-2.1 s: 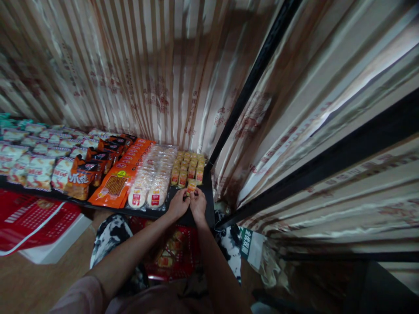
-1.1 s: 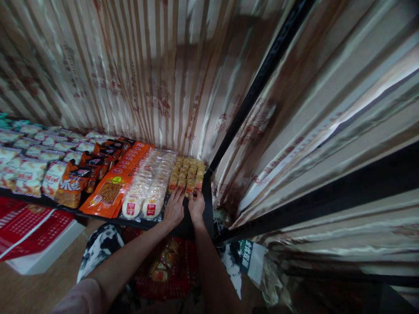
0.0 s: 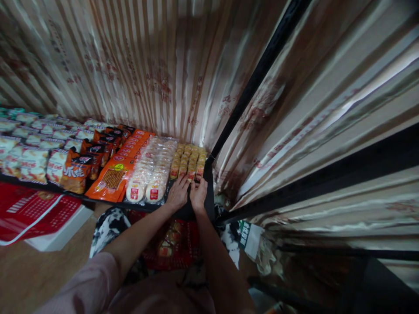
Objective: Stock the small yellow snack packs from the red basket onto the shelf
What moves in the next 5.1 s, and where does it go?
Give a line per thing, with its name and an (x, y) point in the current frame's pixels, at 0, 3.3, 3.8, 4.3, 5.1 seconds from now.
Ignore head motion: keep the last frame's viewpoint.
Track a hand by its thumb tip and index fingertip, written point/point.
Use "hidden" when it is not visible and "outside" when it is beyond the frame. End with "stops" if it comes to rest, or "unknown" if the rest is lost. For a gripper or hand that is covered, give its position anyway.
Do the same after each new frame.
left hand: (186, 191)/(192, 183) (163, 251)/(169, 245) (163, 250)/(169, 242) (168, 247)/(171, 238) (169, 238)/(170, 229)
right hand: (194, 183)/(196, 178) (168, 243)/(166, 247) (171, 238)/(167, 241) (173, 237)/(169, 229) (175, 232)/(173, 220)

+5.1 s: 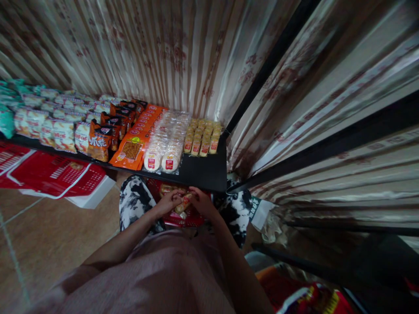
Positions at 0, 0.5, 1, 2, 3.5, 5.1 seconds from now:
small yellow snack pack: (186, 199) (187, 194) (189, 186) (211, 164) (215, 153) (212, 152)
left hand: (186, 200)/(185, 194) (183, 190)/(184, 186) (191, 186)/(189, 182) (206, 172)/(208, 165) (211, 161)/(214, 156) (190, 192)/(193, 195)
right hand: (190, 197)/(188, 188) (194, 193)/(192, 191) (195, 192)/(195, 191) (208, 174)/(210, 169) (214, 162)/(218, 151) (191, 192)/(187, 186)

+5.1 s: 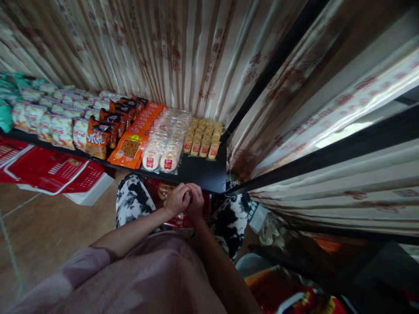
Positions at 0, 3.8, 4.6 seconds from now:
left hand: (188, 192)/(191, 196) (171, 197)/(171, 191) (173, 201)/(172, 198)
right hand: (189, 193)/(186, 187) (178, 204)/(177, 201) (185, 201)/(184, 195)

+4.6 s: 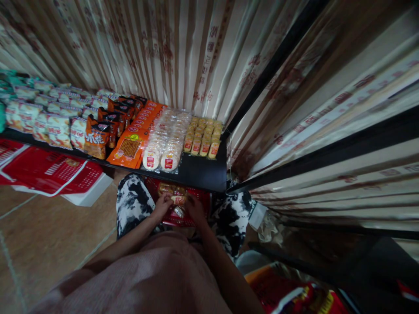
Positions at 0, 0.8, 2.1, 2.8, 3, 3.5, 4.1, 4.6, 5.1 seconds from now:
small yellow snack pack: (178, 201) (182, 197) (195, 172) (189, 152) stops
left hand: (174, 201)/(173, 197) (183, 206)/(183, 201) (185, 183)/(187, 175) (190, 165)/(189, 158) (191, 163)/(190, 155) (191, 162)/(190, 155) (193, 161)/(193, 154) (191, 165)/(194, 159) (186, 179)/(191, 176)
right hand: (186, 200)/(184, 195) (187, 194)/(187, 186) (195, 177)/(199, 168) (190, 158)/(192, 152) (190, 157)/(191, 150) (192, 157)/(193, 149) (194, 159)/(191, 149) (193, 164)/(189, 153) (186, 177)/(181, 169)

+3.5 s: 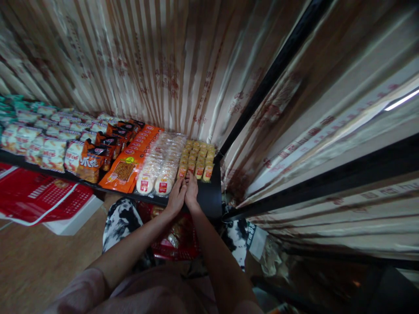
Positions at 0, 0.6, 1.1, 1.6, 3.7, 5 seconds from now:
left hand: (184, 186)/(184, 178) (186, 185)/(187, 177) (184, 189)/(188, 183) (179, 205)/(184, 201) unknown
right hand: (186, 180)/(187, 171) (188, 183)/(185, 172) (186, 187)/(183, 176) (180, 201)/(175, 193) unknown

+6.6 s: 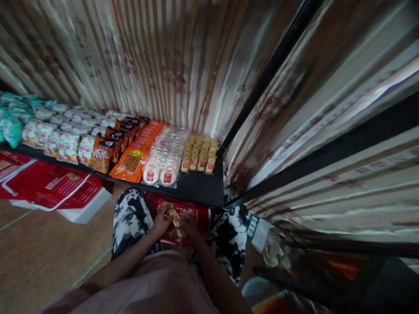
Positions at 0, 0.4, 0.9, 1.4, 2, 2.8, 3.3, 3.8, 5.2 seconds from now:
small yellow snack pack: (174, 215) (175, 215) (182, 209) (191, 192) (194, 178) (195, 168) (195, 166) stops
left hand: (171, 216)/(171, 206) (173, 216)/(174, 206) (180, 209)/(178, 200) (184, 193)/(184, 188) (188, 185)/(191, 178) (192, 180)/(196, 174) (193, 178)/(196, 173) stops
right hand: (177, 218)/(177, 215) (177, 220)/(176, 215) (184, 215)/(183, 208) (192, 197)/(192, 191) (196, 183)/(197, 178) (196, 174)/(197, 169) (198, 172)/(198, 167) (197, 170)/(198, 166) (198, 175)/(195, 171)

